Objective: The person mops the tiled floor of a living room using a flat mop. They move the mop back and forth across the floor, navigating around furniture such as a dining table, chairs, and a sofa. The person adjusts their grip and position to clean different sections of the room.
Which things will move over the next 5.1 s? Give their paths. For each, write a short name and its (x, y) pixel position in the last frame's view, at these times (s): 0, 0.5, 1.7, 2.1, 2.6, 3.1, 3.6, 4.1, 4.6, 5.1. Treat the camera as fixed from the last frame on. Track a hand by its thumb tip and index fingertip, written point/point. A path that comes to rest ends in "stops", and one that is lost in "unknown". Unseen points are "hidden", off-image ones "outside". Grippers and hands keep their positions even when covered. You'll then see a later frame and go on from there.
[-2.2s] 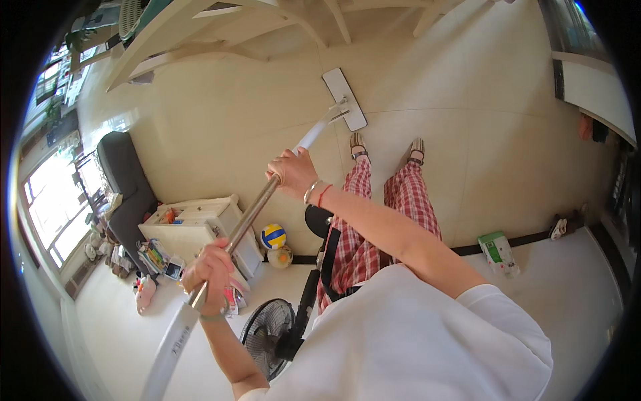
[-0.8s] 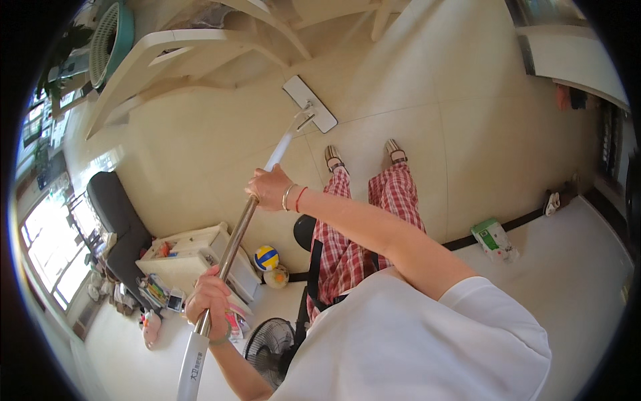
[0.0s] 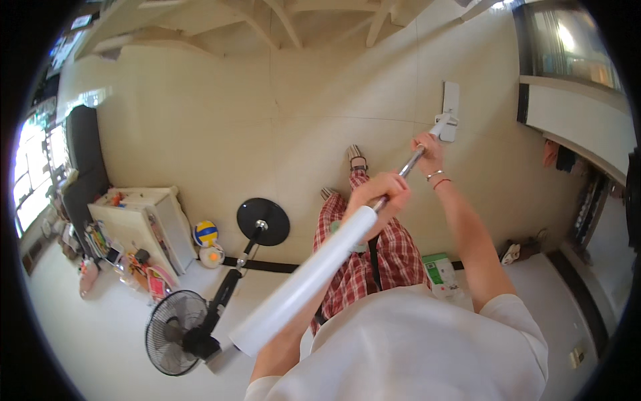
white flat mop with metal pole: (418, 153) (292, 204) (257, 148) (272, 103) (285, 194) (272, 226) (286, 150) (278, 125) (281, 186) (279, 193)
left hand: (408, 198)/(397, 204) (229, 307)/(245, 310) (243, 217)/(253, 220) (267, 155)/(267, 160) (280, 271)/(292, 272) (256, 305)/(267, 307) (282, 212)/(290, 213) (274, 180)/(277, 185) (271, 261)/(284, 262) (269, 275)/(280, 274)
right hand: (413, 143)/(417, 147) (293, 179)/(303, 181) (281, 109)/(286, 112) (286, 70)/(291, 69) (299, 178)/(297, 179) (282, 215)/(283, 214) (306, 127)/(305, 130) (298, 96)/(300, 97) (297, 172)/(297, 173) (294, 183)/(294, 183)

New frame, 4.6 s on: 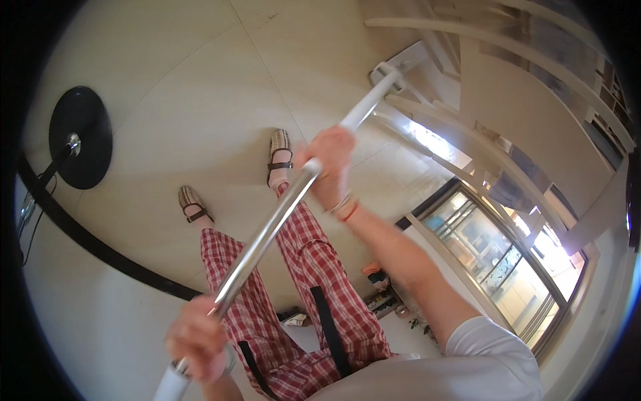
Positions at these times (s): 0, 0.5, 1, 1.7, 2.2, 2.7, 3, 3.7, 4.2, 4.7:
white flat mop with metal pole: (309, 172) (323, 197) (443, 111) (267, 358) (558, 64) hidden outside (443, 342) (530, 262) hidden
left hand: (187, 359)/(207, 355) outside/(225, 396) (434, 208)/(428, 214) outside unknown
right hand: (299, 156)/(311, 164) (301, 178)/(312, 185) (410, 91)/(417, 96) (231, 302)/(244, 309) outside/(369, 19) outside outside (260, 208)/(269, 208) (424, 194)/(427, 202) unknown

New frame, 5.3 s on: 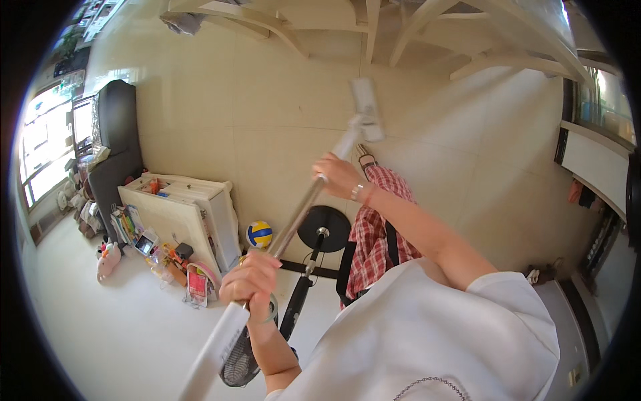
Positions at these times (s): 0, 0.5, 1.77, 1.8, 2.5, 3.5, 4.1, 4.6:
white flat mop with metal pole: (319, 183) (414, 164) (373, 141) (358, 141) (161, 147) (222, 132) (239, 126) (326, 109)
left hand: (269, 278)/(266, 289) (385, 202)/(380, 208) (316, 181)/(302, 186) (300, 176)/(287, 182) (100, 195)/(106, 210) (138, 164)/(140, 172) (136, 154)/(141, 172) (233, 114)/(234, 125)
right hand: (321, 181)/(319, 178) (413, 159)/(417, 160) (372, 140)/(377, 142) (367, 139)/(371, 141) (176, 151)/(179, 148) (233, 134)/(239, 133) (250, 130)/(253, 130) (329, 113)/(336, 111)

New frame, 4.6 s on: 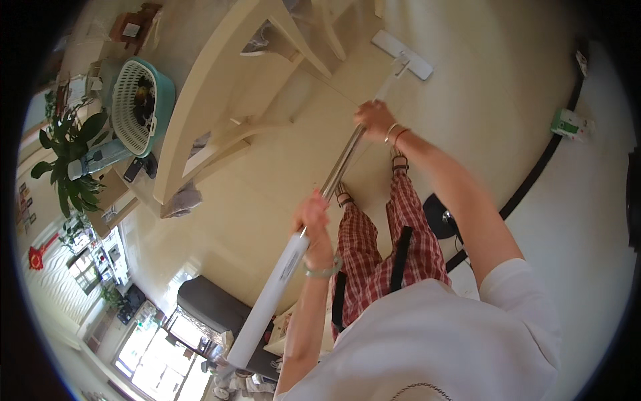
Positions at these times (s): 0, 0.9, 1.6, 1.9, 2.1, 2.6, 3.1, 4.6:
white flat mop with metal pole: (360, 131) (342, 187) (367, 112) (346, 199) (361, 150) (477, 27) (474, 138) (474, 136)
cream dining chair: (346, 15) (346, 15) (346, 15) (346, 15) (346, 15) (346, 15) (346, 15) outside
left hand: (309, 210)/(318, 217) (292, 290)/(297, 307) (342, 195)/(350, 226) (291, 302)/(300, 325) (300, 188)/(309, 232) (547, 17)/(527, 6) outside outside
right hand: (360, 133)/(362, 126) (335, 182)/(334, 179) (351, 119)/(346, 112) (333, 195)/(329, 190) (341, 147)/(345, 144) (423, 24)/(412, 25) (450, 120)/(447, 119) (461, 127)/(456, 120)

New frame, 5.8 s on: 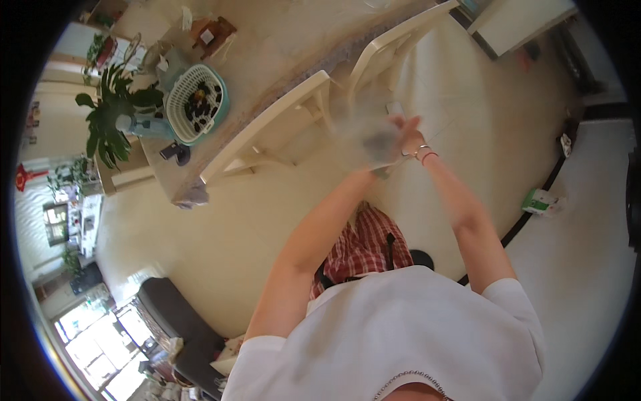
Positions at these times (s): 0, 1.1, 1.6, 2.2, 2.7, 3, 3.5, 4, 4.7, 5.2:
white flat mop with metal pole: (391, 143) (321, 211) (341, 193) (284, 257) (382, 162) (397, 184) (277, 260) (352, 241) (453, 263) (390, 256)
left hand: (412, 125)/(406, 129) (284, 249)/(287, 261) (312, 226)/(315, 232) (228, 297)/(239, 313) (341, 181)/(345, 193) (367, 206)/(364, 217) (221, 288)/(222, 301) (302, 259)/(299, 275) (450, 264)/(441, 270) (362, 270)/(354, 278)
right hand: (395, 136)/(397, 133) (322, 213)/(326, 212) (342, 192)/(346, 191) (286, 261)/(289, 258) (374, 167)/(375, 164) (383, 185)/(386, 181) (272, 256)/(275, 252) (344, 239)/(343, 236) (443, 257)/(443, 257) (376, 246)/(379, 243)

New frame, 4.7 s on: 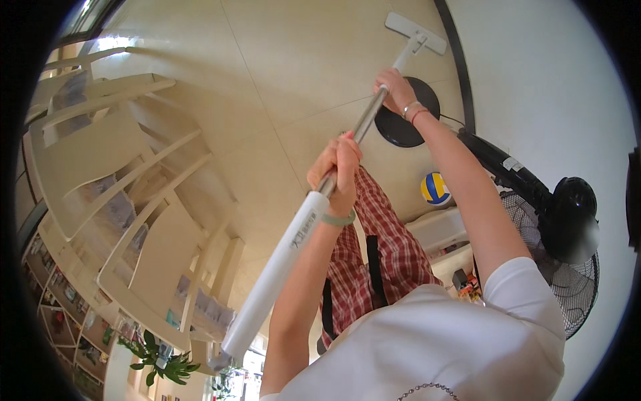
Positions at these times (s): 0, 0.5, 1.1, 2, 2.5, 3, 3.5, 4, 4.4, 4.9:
white flat mop with metal pole: (381, 95) (314, 200) (286, 297) (409, 250) (343, 294) (310, 329) (321, 290) (307, 313) (307, 347) (304, 288)
left hand: (340, 145)/(345, 167) (278, 292)/(290, 296) (257, 369)/(271, 370) (386, 303)/(389, 306) (334, 357)/(335, 360) (308, 383)/(314, 384) (322, 350)/(328, 352) (309, 362)/(316, 361) (313, 385)/(319, 387) (318, 336)/(322, 337)
right hand: (380, 89)/(379, 89) (314, 188)/(310, 184) (287, 285)/(286, 280) (404, 234)/(403, 230) (332, 265)/(334, 266) (310, 314)/(307, 309) (323, 262)/(322, 264) (312, 294)/(309, 293) (311, 335)/(311, 332) (308, 261)/(310, 261)

